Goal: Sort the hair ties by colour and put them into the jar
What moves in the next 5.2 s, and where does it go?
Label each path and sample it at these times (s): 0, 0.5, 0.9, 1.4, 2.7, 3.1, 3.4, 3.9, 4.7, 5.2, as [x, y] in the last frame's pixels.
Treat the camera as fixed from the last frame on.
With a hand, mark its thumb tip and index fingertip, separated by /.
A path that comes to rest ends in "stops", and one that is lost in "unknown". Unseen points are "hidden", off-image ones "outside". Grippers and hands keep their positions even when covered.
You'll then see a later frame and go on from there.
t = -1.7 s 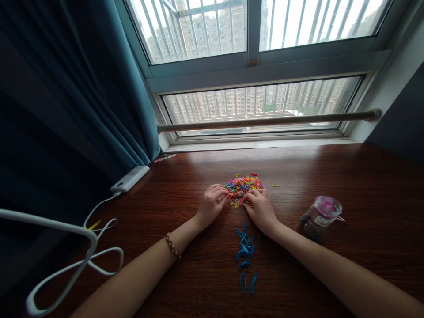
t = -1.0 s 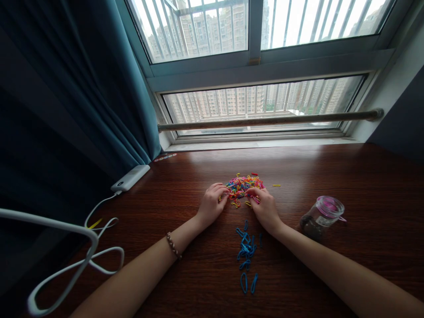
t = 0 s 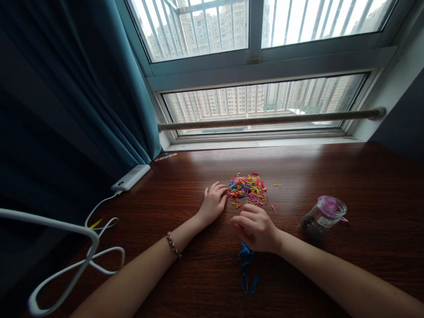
blue hair tie: [233, 226] [233, 258] stops
blue hair tie: hidden [225, 192] [242, 212] hidden hidden hidden hidden hidden hidden hidden
blue hair tie: hidden hidden hidden hidden [250, 190] [247, 221] [257, 250] stops
blue hair tie: hidden hidden hidden hidden hidden hidden [224, 189] [247, 232] hidden hidden
left hand: [226, 196]/[230, 190] [225, 193]/[227, 190] [238, 211]/[242, 208] [239, 219]/[244, 210] [223, 188]/[223, 188] [225, 189]/[223, 187] [225, 190]/[223, 189] [248, 231]/[248, 229] [219, 186]/[222, 187] [222, 190]/[226, 189]
right hand: [237, 229]/[231, 228] [240, 217]/[234, 218] [253, 193]/[249, 188] [248, 198]/[242, 187] [251, 191]/[248, 192] [246, 210]/[245, 218] [250, 195]/[246, 203] [250, 199]/[244, 200] [251, 196]/[243, 195] [250, 194]/[244, 200]

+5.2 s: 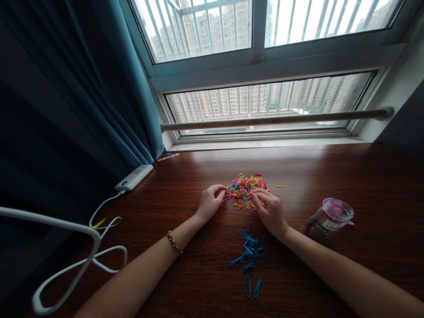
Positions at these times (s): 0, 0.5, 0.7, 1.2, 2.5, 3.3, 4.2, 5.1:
blue hair tie: [250, 195] [241, 227] [241, 227] [241, 227] [241, 227] [241, 227] hidden hidden
blue hair tie: hidden hidden hidden [245, 192] [237, 238] [237, 238] hidden hidden
blue hair tie: hidden hidden hidden hidden hidden [234, 195] [248, 226] hidden
left hand: [225, 191]/[228, 190] [227, 194]/[232, 192] [228, 195]/[230, 191] [228, 193]/[228, 191] [230, 203]/[230, 202] [233, 200]/[233, 201] [246, 227]/[250, 224] [244, 224]/[249, 221]
right hand: [253, 195]/[247, 202] [256, 193]/[246, 199] [252, 192]/[245, 197] [248, 197]/[242, 198] [256, 193]/[249, 204] [251, 199]/[243, 190] [251, 200]/[242, 189] [257, 194]/[248, 188]

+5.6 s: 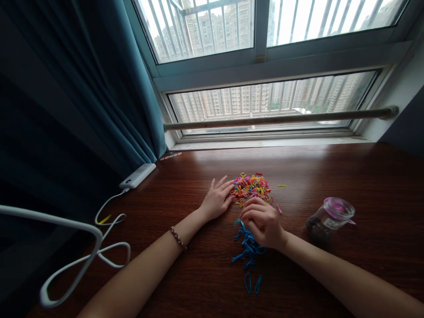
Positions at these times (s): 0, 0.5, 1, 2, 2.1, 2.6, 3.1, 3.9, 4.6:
blue hair tie: hidden [232, 186] [225, 191] [246, 227] hidden hidden hidden hidden hidden
blue hair tie: hidden hidden hidden hidden hidden hidden [253, 187] [240, 227] hidden
left hand: [233, 196]/[237, 187] [229, 193]/[233, 190] [225, 189]/[226, 190] [247, 222]/[247, 219] [240, 208]/[242, 206] [236, 199]/[240, 192] [234, 197]/[236, 198] [229, 194]/[231, 195] [228, 194]/[229, 195]
right hand: [249, 220]/[242, 225] [252, 203]/[246, 208] [255, 201]/[246, 202] [245, 204]/[237, 192] [247, 201]/[238, 190] [253, 194]/[244, 184] [255, 191]/[250, 186] [242, 230]/[240, 229] [257, 196]/[254, 185]

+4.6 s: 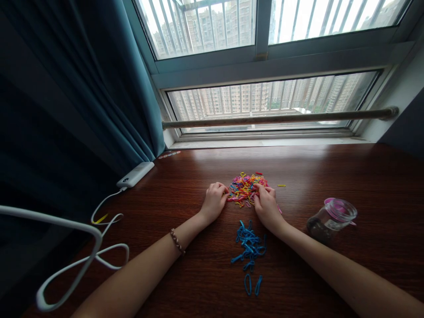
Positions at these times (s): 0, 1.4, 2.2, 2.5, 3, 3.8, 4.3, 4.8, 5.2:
blue hair tie: [229, 190] [253, 236] hidden hidden hidden hidden hidden hidden hidden
blue hair tie: hidden hidden [255, 183] [256, 183] [250, 207] hidden hidden hidden hidden
blue hair tie: hidden hidden hidden [234, 188] [228, 187] [255, 230] hidden hidden hidden
left hand: [228, 194]/[229, 195] [251, 238]/[254, 235] [230, 195]/[235, 190] [230, 194]/[235, 192] [226, 191]/[226, 190] [250, 230]/[255, 231] [235, 199]/[239, 196] [236, 200]/[240, 193] [237, 200]/[241, 193]
right hand: [257, 196]/[254, 185] [254, 198]/[250, 184] [261, 189]/[254, 185] [261, 188]/[256, 185] [252, 205]/[244, 201] [253, 195]/[250, 189] [254, 195]/[250, 187] [249, 197]/[249, 187] [248, 197]/[252, 186]

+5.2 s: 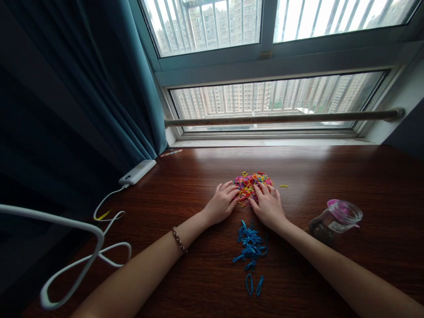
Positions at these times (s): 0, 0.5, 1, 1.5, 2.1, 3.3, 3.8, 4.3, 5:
blue hair tie: hidden hidden hidden [258, 185] [258, 189] [246, 272] stops
blue hair tie: hidden hidden hidden hidden hidden [229, 188] [256, 228] hidden hidden
left hand: [239, 200]/[243, 192] [236, 196]/[240, 193] [231, 191]/[232, 192] [234, 194]/[235, 193] [243, 213]/[248, 209] [228, 188]/[227, 188] [248, 230]/[257, 229] [243, 238]/[251, 238] [244, 237]/[251, 237]
right hand: [250, 197]/[254, 186] [258, 193]/[255, 192] [255, 197]/[254, 187] [263, 189]/[258, 182] [260, 191]/[256, 188] [254, 198]/[252, 190] [253, 198]/[254, 188] [258, 195]/[256, 185] [260, 194]/[258, 187]

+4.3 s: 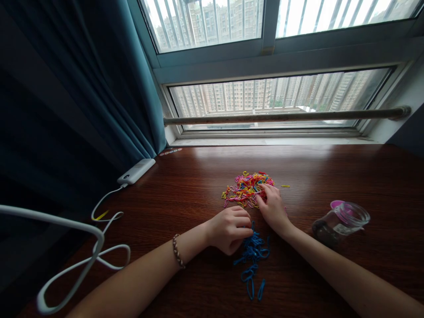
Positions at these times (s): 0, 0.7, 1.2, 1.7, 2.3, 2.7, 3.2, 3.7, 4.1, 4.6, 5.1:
blue hair tie: [260, 188] [260, 189] [263, 189] [241, 238] hidden hidden hidden hidden hidden hidden hidden
blue hair tie: hidden hidden hidden hidden hidden hidden hidden [256, 186] [258, 186] [256, 187] [251, 205]
left hand: [244, 240]/[252, 240] [245, 239]/[252, 239] [246, 238]/[255, 235] [241, 202]/[245, 183] [233, 189]/[236, 187] [234, 190]/[238, 186] [229, 190]/[232, 187] [226, 187]/[227, 181] [227, 188]/[227, 180] [228, 187]/[229, 187] [225, 184]/[225, 184]
right hand: [259, 195]/[257, 185] [262, 194]/[259, 188] [264, 189]/[266, 183] [248, 240]/[236, 236] [257, 197]/[253, 192] [261, 195]/[255, 189] [260, 198]/[253, 194] [261, 195]/[254, 187] [262, 191]/[258, 186] [262, 193]/[255, 186] [253, 202]/[250, 202]

